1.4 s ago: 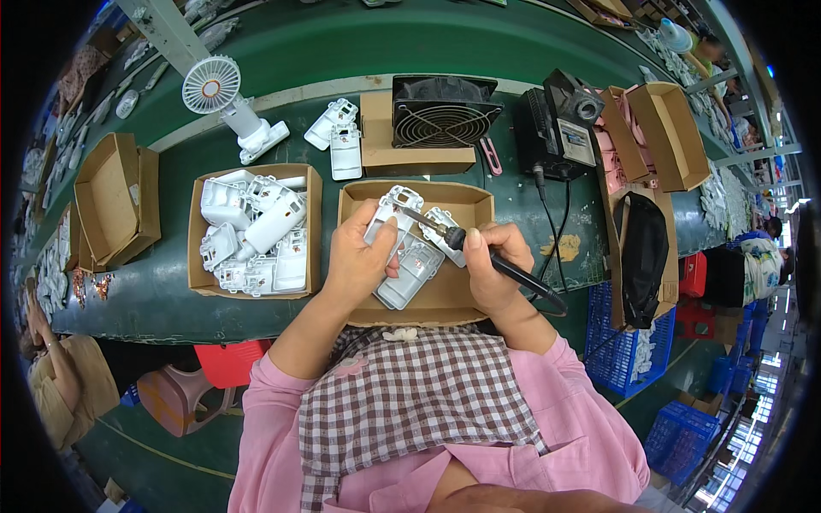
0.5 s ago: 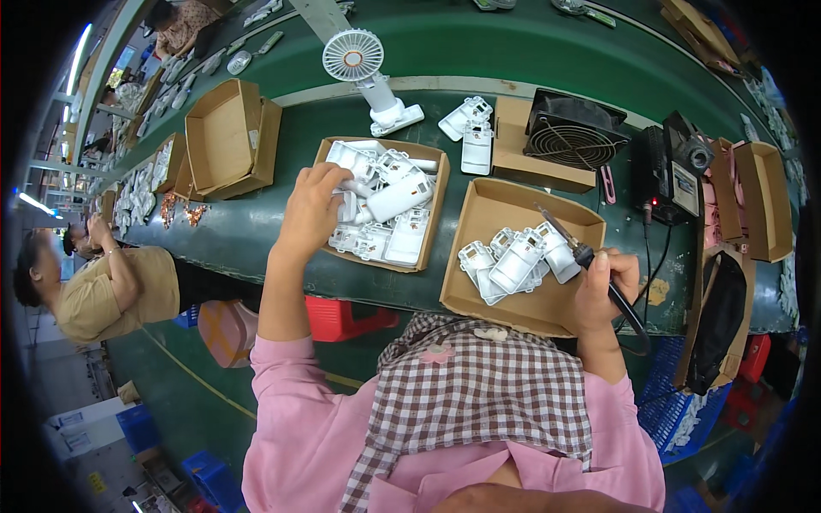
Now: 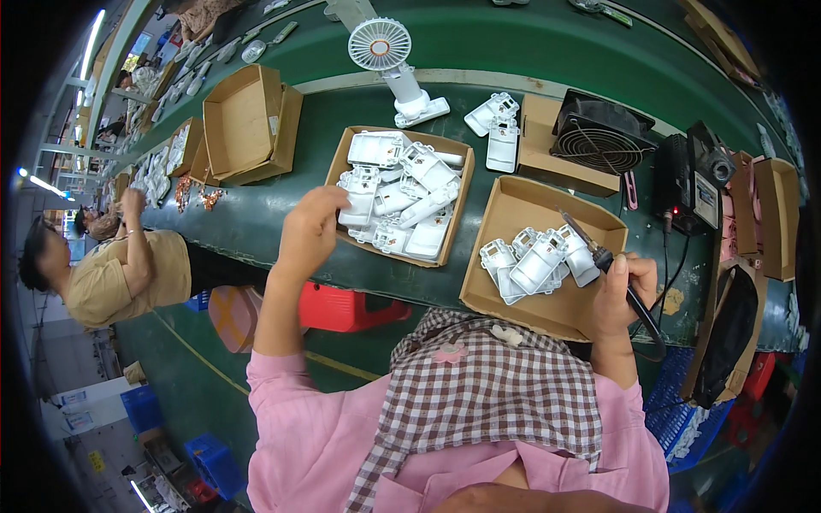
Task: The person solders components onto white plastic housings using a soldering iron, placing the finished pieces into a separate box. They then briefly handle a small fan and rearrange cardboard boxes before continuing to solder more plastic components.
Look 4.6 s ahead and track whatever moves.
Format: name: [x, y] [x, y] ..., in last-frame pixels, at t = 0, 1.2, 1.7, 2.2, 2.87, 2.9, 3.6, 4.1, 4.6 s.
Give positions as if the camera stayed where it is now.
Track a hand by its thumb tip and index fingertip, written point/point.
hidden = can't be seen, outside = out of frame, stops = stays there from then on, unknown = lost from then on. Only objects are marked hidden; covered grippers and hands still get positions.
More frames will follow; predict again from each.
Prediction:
black soldering iron: [612, 269] [612, 271] [611, 270] [616, 271] [627, 283] [627, 285] [599, 266] stops
cardboard box of white housings: [399, 195] [401, 196] [401, 196] [401, 197] [418, 190] stops
stack of white plastic housings: hidden [371, 151] [354, 156] [372, 135] [515, 198] [519, 200] [528, 199] stops
left hand: [339, 211]/[345, 204] [348, 180]/[363, 151] [364, 150]/[371, 155] [375, 127]/[371, 129] [529, 213]/[528, 181] [540, 218]/[534, 185] [543, 223]/[536, 186] stops
right hand: [616, 258]/[619, 269] [617, 257]/[621, 268] [618, 255]/[620, 270] [621, 258]/[624, 269] [636, 277]/[640, 278] [635, 280]/[641, 279] [597, 254]/[605, 262] stops

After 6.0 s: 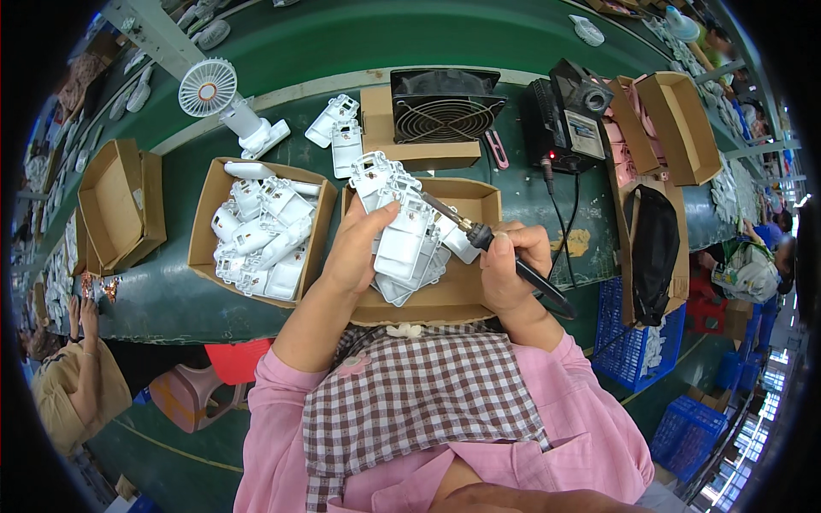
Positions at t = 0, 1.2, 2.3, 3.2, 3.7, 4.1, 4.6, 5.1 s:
black soldering iron: [495, 246] [469, 243] [477, 242] [476, 238] [475, 238] [477, 239] [475, 239] [493, 244]
stack of white plastic housings: [389, 205] [376, 194] [382, 198] [396, 210] [396, 210] [398, 212] [401, 214] [394, 206]
right hand: [491, 241]/[502, 240] [460, 232]/[474, 238] [471, 234]/[484, 238] [470, 227]/[482, 233] [469, 227]/[480, 234] [472, 227]/[482, 232] [470, 227]/[479, 233] [494, 235]/[502, 240]

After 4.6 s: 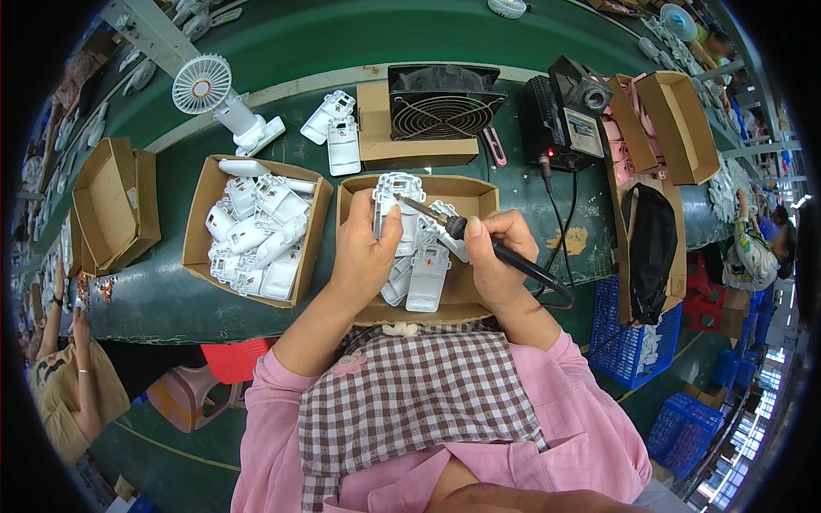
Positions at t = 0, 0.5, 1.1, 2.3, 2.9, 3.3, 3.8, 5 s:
black soldering iron: [473, 237] [491, 243] [472, 241] [473, 239] [492, 240] stops
stack of white plastic housings: [398, 212] [390, 204] [386, 212] [393, 215] [372, 229] stops
white plastic housing: hidden hidden hidden hidden hidden hidden [289, 209] [293, 120]
left hand: [396, 211]/[392, 195] [405, 213]/[389, 195] [385, 205]/[396, 198] [393, 208]/[403, 202] [347, 245]/[328, 216] [279, 242]/[263, 254] [323, 260]/[305, 248] [214, 128]/[180, 123]
right hand: [468, 225]/[477, 231] [492, 234]/[500, 239] [465, 231]/[476, 234] [467, 228]/[476, 233] [493, 228]/[501, 236] stops

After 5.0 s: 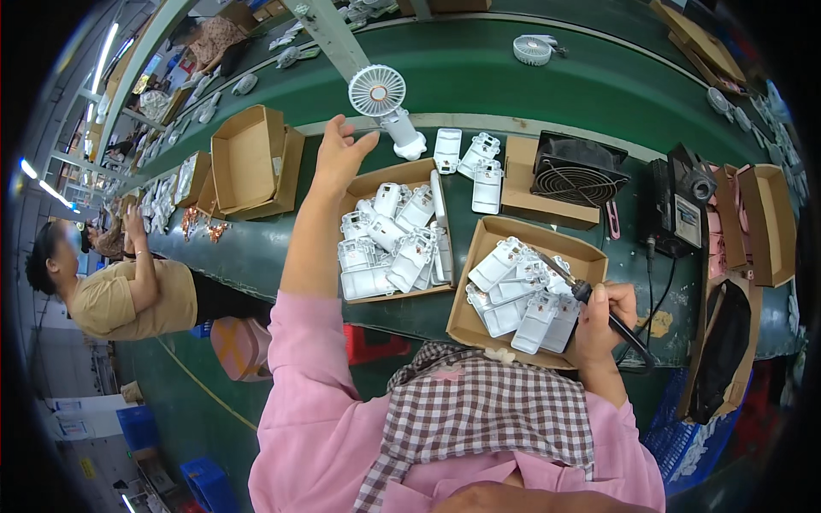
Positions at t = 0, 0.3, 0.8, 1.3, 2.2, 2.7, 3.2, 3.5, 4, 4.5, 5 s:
stack of white plastic housings: hidden hidden hidden hidden [361, 282] [365, 283] [399, 259] [411, 254] [445, 241] [509, 237] [512, 239]
left hand: [376, 132]/[342, 117] [391, 158]/[376, 149] [390, 153]/[373, 156] [413, 274]/[406, 230] [364, 291]/[359, 264] [365, 296]/[358, 266] [409, 263]/[388, 248] [420, 258]/[389, 228] [440, 250]/[474, 219] [524, 253]/[514, 221] [525, 255]/[518, 224]
right hand: [598, 287]/[600, 300] [595, 289]/[600, 297] [594, 292]/[599, 300] [599, 289]/[601, 301] [603, 285]/[604, 300] [604, 286]/[606, 296] [606, 288]/[607, 297] [608, 290]/[607, 300] [614, 294]/[614, 300] [584, 293]/[592, 298] [576, 285]/[585, 289]

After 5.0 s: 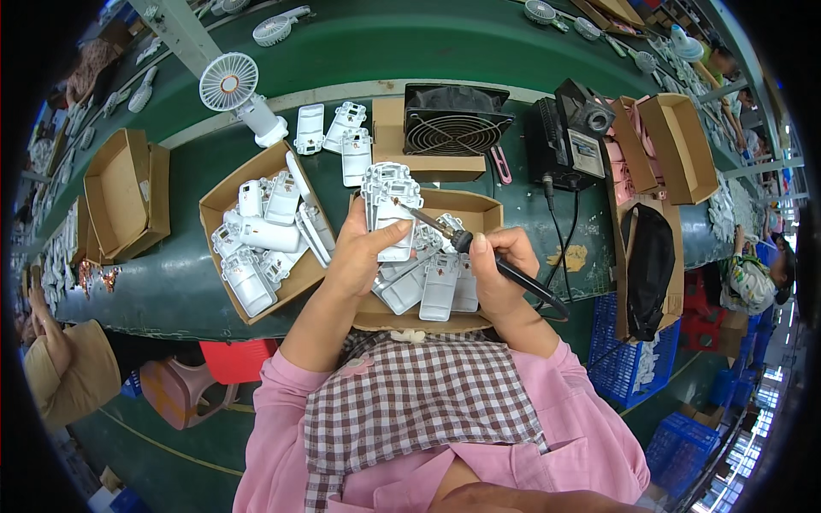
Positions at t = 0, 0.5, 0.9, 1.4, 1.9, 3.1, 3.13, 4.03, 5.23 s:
black soldering iron: [477, 251] [477, 251] [478, 251] [474, 247] [502, 250] [489, 256] [489, 256] [483, 252] [483, 251]
right hand: [472, 241]/[482, 244] [473, 240]/[481, 244] [473, 242]/[482, 244] [466, 239]/[476, 241] [508, 240]/[510, 253] [489, 250]/[504, 255] [485, 250]/[501, 256] [481, 241]/[494, 250] [484, 238]/[494, 248]

